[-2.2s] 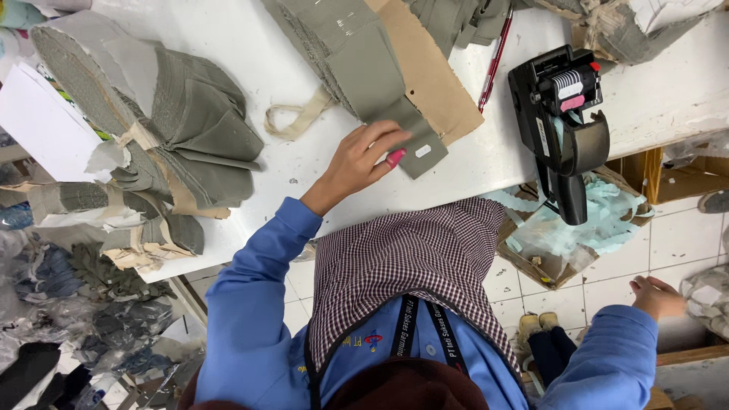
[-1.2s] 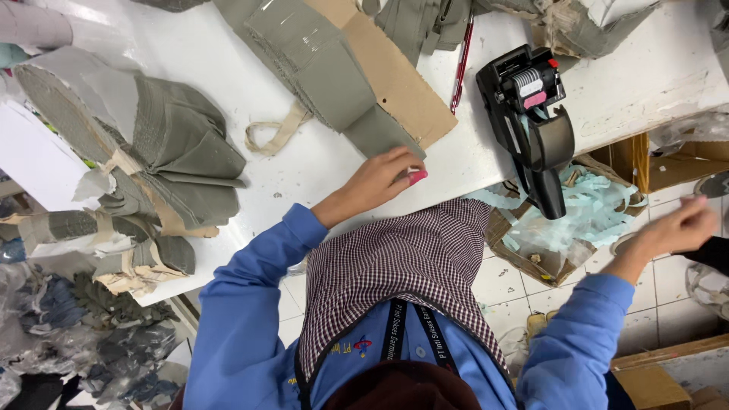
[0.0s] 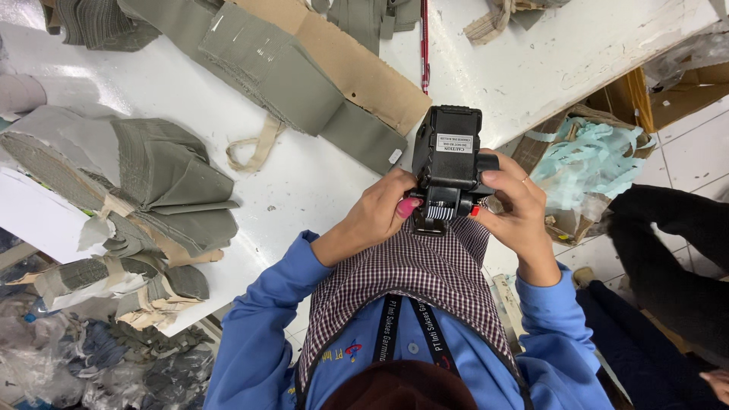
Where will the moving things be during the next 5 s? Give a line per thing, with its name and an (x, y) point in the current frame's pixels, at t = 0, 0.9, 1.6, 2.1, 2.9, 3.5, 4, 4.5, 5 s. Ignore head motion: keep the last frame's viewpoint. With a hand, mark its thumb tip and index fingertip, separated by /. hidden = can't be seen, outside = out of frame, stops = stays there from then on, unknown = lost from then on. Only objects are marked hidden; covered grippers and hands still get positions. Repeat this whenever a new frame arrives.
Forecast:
left hand: (419, 200)/(421, 188) (412, 212)/(414, 178) (417, 203)/(416, 195) (410, 201)/(413, 193) (418, 206)/(419, 195) (406, 192)/(411, 198) (416, 203)/(417, 195) (412, 205)/(421, 187) (417, 201)/(416, 202)

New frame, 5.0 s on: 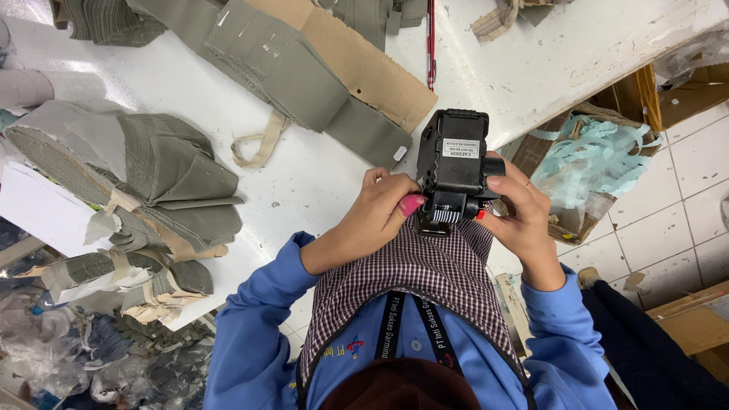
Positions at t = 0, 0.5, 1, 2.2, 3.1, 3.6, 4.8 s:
black handheld label gun: (454, 169) (452, 170) (452, 173) (446, 149) (489, 177) (445, 184) (453, 189)
stack of olive fabric strips: (285, 68) (285, 68) (285, 68) (285, 68) (292, 81) (296, 83) (297, 85)
left hand: (421, 199)/(420, 200) (415, 203)/(420, 193) (410, 194)/(410, 216) (451, 203)/(455, 110) (378, 156)/(390, 143) (376, 167)/(377, 155) (375, 158)/(386, 147)
right hand: (467, 208)/(492, 180) (465, 212)/(488, 181) (464, 210)/(486, 182) (469, 206)/(517, 125) (486, 219)/(502, 210) (464, 222)/(473, 212) (473, 227)/(480, 214)

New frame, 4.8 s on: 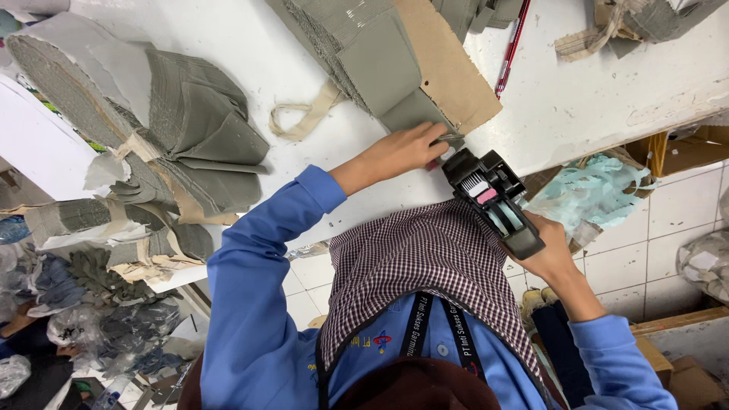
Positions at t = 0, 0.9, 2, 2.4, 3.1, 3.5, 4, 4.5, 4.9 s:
black handheld label gun: (491, 199) (489, 199) (491, 195) (480, 187) (483, 187) (490, 197) (510, 191) (493, 198) (480, 183)
stack of olive fabric strips: (367, 59) (368, 60) (371, 59) (368, 60) (367, 58) (368, 59) (388, 68) (378, 61) (378, 61)
left hand: (424, 153)/(442, 145) (425, 141)/(451, 139) (423, 157)/(440, 146) (424, 147)/(447, 139) (423, 147)/(436, 143) (419, 136)/(438, 141) (332, 71)/(393, 45) (431, 153)/(439, 143) (426, 149)/(433, 145)
right hand: (505, 241)/(513, 230) (499, 238)/(509, 223) (505, 238)/(516, 229) (497, 231)/(508, 222) (497, 232)/(507, 219) (502, 241)/(513, 225) (510, 231)/(533, 232) (504, 237)/(518, 233) (498, 229)/(508, 224)

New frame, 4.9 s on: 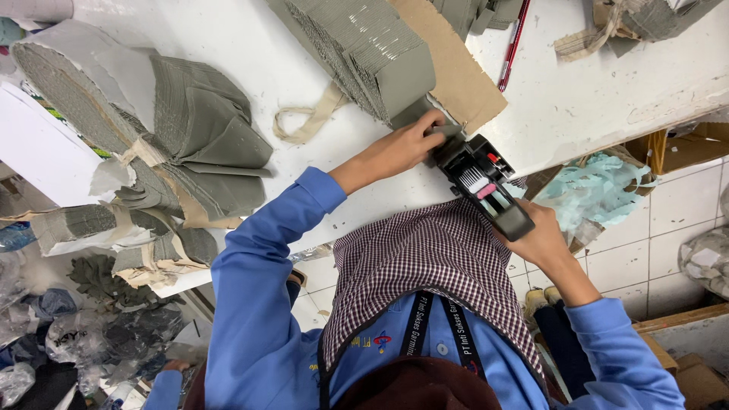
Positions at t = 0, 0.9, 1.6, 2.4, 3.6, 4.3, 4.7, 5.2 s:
black handheld label gun: (481, 182) (486, 184) (490, 193) (499, 195) (610, 103) (623, 103) stops
stack of olive fabric strips: (378, 63) (379, 61) (379, 64) (379, 66) (363, 51) (333, 69) (341, 129) (383, 80)
brown cardboard strip: (458, 66) (458, 66) (458, 66) (458, 66) (458, 66) (391, 23) (318, 70) (324, 69)
left hand: (427, 149)/(434, 145) (425, 152)/(433, 145) (427, 150)/(434, 147) (425, 154)/(432, 145) (431, 117)/(426, 90) (397, 113)/(367, 89) outside outside
right hand: (500, 227)/(510, 223) (501, 227)/(512, 220) (504, 230)/(516, 227) (510, 238)/(526, 237) (587, 161)/(601, 140) (453, 43)/(472, 52) (382, 82)/(375, 41) (399, 157)/(440, 96)

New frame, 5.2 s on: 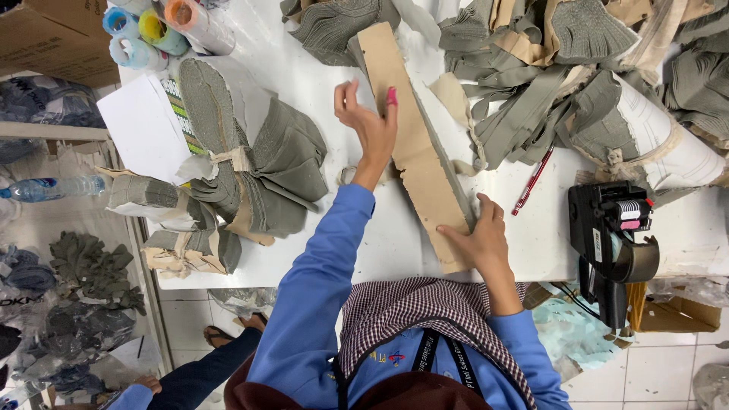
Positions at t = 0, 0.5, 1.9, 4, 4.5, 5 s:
stack of olive fabric strips: (444, 171) (437, 179) (433, 149) (439, 152) (436, 139) (435, 136)
brown cardboard strip: (416, 150) (429, 189) hidden hidden hidden hidden
red pen: (532, 181) (532, 181) (463, 252) hidden (483, 176) (491, 172)
left hand: (392, 91)/(356, 79) (423, 245)/(413, 188) (433, 173)/(411, 152) (372, 201)/(353, 180) (440, 200)/(441, 147) (446, 199)/(441, 146)
right hand: (439, 229)/(481, 196) (458, 241)/(458, 221) (433, 244)/(441, 261) outside (442, 163)/(451, 170) (453, 155)/(459, 167)

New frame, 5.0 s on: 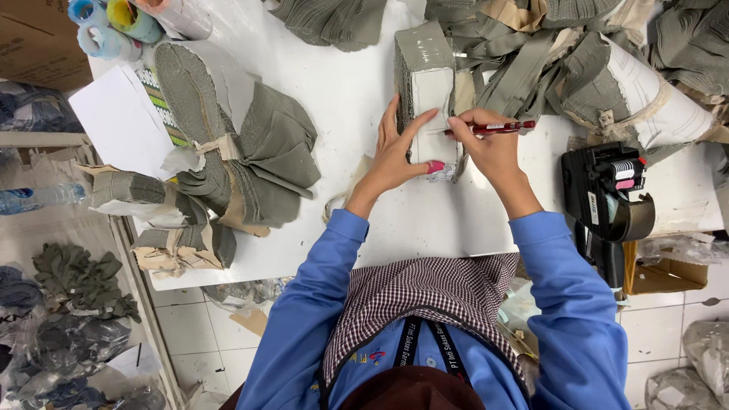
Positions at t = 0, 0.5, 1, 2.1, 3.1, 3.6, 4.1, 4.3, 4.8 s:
stack of olive fabric strips: (427, 100) (428, 104) (427, 130) (416, 157) (419, 167) (423, 155) (404, 159) (404, 161) (418, 163)
red pen: (490, 129) (505, 146) (463, 149) (517, 155) stops
beige cloth tie strip: (338, 203) (338, 203) (338, 203) (443, 152) (425, 184) (435, 210) (399, 179) (380, 176) (420, 187)
left hand: (443, 165)/(435, 109) (412, 112)/(375, 89) (454, 103)/(411, 117) (453, 212)/(451, 180) (399, 195)/(394, 165) (446, 202)/(440, 188) (422, 208)/(412, 194) (409, 208)/(407, 196) (414, 215)/(410, 203)
right hand: (448, 117)/(454, 130) (471, 110)/(469, 120) (414, 148)/(445, 139) (459, 197)/(462, 198) (467, 182)/(472, 180) (434, 237)/(417, 216) (419, 186)/(420, 182) (418, 186)/(406, 185) (442, 195)/(441, 191)

